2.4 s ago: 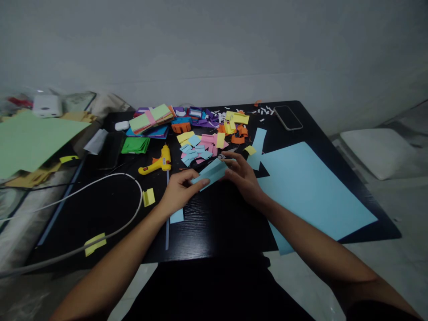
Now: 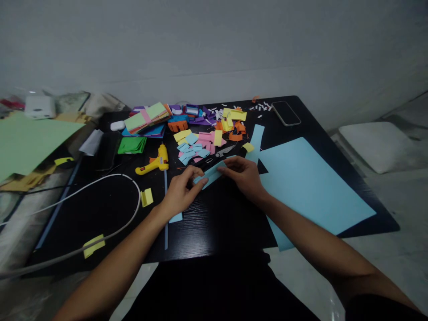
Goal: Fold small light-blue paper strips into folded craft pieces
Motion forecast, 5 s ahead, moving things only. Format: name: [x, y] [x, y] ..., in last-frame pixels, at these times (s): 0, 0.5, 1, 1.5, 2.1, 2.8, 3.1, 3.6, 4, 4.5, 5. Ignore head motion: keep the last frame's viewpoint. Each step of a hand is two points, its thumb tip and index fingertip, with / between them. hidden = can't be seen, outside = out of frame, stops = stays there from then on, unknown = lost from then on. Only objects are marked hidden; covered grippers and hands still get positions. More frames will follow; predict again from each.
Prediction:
light-blue paper strip: [211, 176] [209, 167] [204, 179] [205, 194] [202, 193] [210, 185] [208, 185] [207, 175] stops
left hand: [206, 180]/[203, 178] [203, 180]/[199, 183] [209, 180]/[203, 177] [207, 181]/[209, 180] [199, 179]/[210, 174] [198, 176]/[207, 167] [204, 181]/[202, 178] [199, 175]/[195, 171] [201, 180]/[197, 182] [200, 179]/[194, 186] [204, 177]/[206, 173]
right hand: [217, 169]/[222, 165] [220, 169]/[213, 157] [205, 188]/[208, 187] [205, 188]/[209, 188] [208, 179]/[208, 181] [208, 184]/[204, 176] [210, 183]/[206, 179] [214, 175]/[216, 169] stops

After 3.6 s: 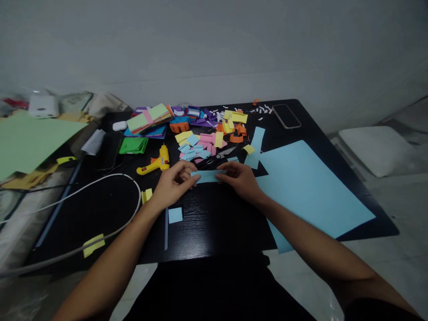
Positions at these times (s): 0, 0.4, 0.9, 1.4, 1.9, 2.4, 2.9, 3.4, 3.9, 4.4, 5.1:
left hand: [200, 176]/[196, 172] [202, 181]/[198, 183] [201, 180]/[195, 187] [205, 178]/[207, 174] [203, 178]/[207, 174] [204, 178]/[206, 174] [204, 177]/[205, 173] [198, 171]/[193, 168] [202, 173]/[198, 168] [199, 170]/[195, 169] [199, 171]/[195, 172]
right hand: [215, 176]/[217, 170] [216, 175]/[217, 168] [216, 176]/[216, 169] [215, 178]/[215, 170] [215, 174]/[219, 170] [216, 173]/[219, 167] [217, 172]/[220, 170] [224, 164]/[231, 161] [221, 166]/[228, 163] [219, 171]/[222, 165] [219, 170]/[225, 166]

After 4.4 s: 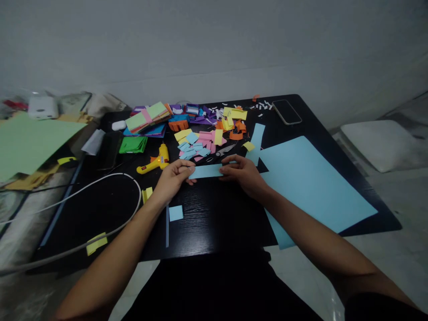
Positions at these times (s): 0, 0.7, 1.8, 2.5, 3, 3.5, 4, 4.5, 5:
light-blue paper strip: [207, 171] [208, 169] [211, 183] [209, 208] [207, 206] [211, 205] [208, 193] [207, 191] [209, 180]
left hand: [198, 168]/[194, 167] [199, 169]/[194, 170] [204, 173]/[202, 176] [208, 189]/[207, 192] [206, 188]/[205, 191] [204, 186]/[202, 191] [204, 183]/[208, 172] [202, 181]/[205, 175] [206, 179]/[204, 176]
right hand: [218, 169]/[222, 163] [218, 168]/[224, 163] [206, 181]/[209, 188] [208, 190]/[211, 190] [211, 189]/[214, 189] [206, 188]/[210, 189] [209, 178]/[210, 179] [211, 182]/[208, 173] [209, 180]/[213, 171]

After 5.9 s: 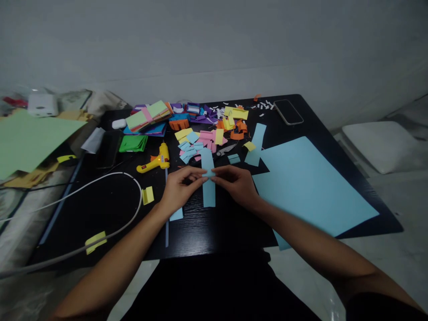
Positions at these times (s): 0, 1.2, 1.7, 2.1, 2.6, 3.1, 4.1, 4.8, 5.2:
light-blue paper strip: [209, 177] [209, 175] [207, 170] [207, 171] [205, 170] [208, 168] [218, 188] [209, 176] [207, 180]
left hand: [207, 179]/[207, 172] [202, 170]/[199, 169] [195, 163]/[193, 167] [196, 165]/[194, 166] [192, 162]/[191, 167] [197, 165]/[194, 168] [209, 190]/[214, 167] [205, 174]/[209, 172] [191, 173]/[194, 165]
right hand: [210, 180]/[211, 172] [209, 179]/[209, 179] [215, 170]/[216, 168] [215, 170]/[215, 170] [216, 168]/[214, 169] [218, 165]/[216, 166] [208, 181]/[207, 175] [214, 166]/[212, 185] [210, 188]/[212, 187]

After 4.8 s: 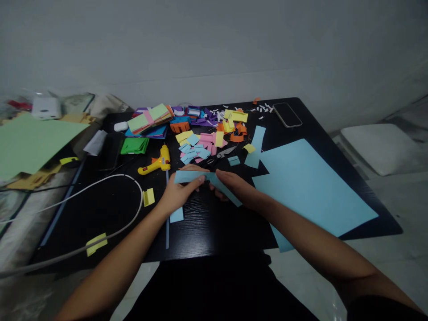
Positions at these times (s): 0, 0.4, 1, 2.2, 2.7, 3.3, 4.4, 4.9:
light-blue paper strip: [209, 177] [208, 182] [208, 197] [210, 200] [210, 193] [210, 191] [208, 191] [211, 201]
left hand: [205, 176]/[209, 174] [191, 175]/[194, 167] [207, 191]/[208, 195] [209, 192]/[207, 198] [207, 187]/[205, 192] [207, 189]/[206, 189] [207, 189]/[204, 192] [210, 199]/[211, 201]
right hand: [214, 168]/[213, 187] [210, 189]/[213, 188] [210, 199]/[210, 197] [209, 195]/[210, 197] [210, 189]/[211, 192] [211, 193]/[212, 192] [212, 191]/[212, 189] [218, 209]/[213, 206]

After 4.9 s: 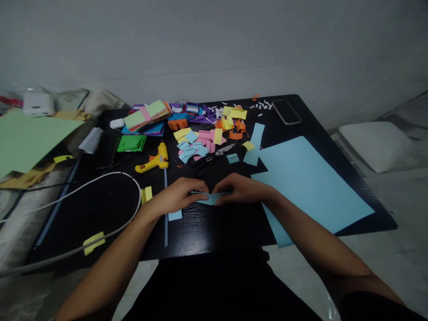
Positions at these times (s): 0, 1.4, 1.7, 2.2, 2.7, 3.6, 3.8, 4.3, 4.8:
light-blue paper strip: [210, 199] [202, 190] [198, 186] [199, 189] [205, 186] [210, 183] stops
short light-blue paper piece: hidden hidden [217, 183] [227, 184] [227, 184] [227, 184] [227, 184] [227, 184] hidden
left hand: [209, 197]/[209, 199] [206, 191]/[205, 194] [205, 187]/[202, 189] [208, 183]/[207, 174] [202, 185]/[209, 185] [210, 187]/[209, 188] [209, 186]/[206, 183] [209, 186]/[204, 194] [208, 180]/[204, 182]
right hand: [216, 207]/[211, 204] [211, 195]/[212, 196] [212, 186]/[215, 189] [207, 182]/[208, 178] [212, 174]/[214, 173] [210, 180]/[211, 178] [211, 179]/[211, 176] [213, 175]/[214, 172] [210, 180]/[209, 176]

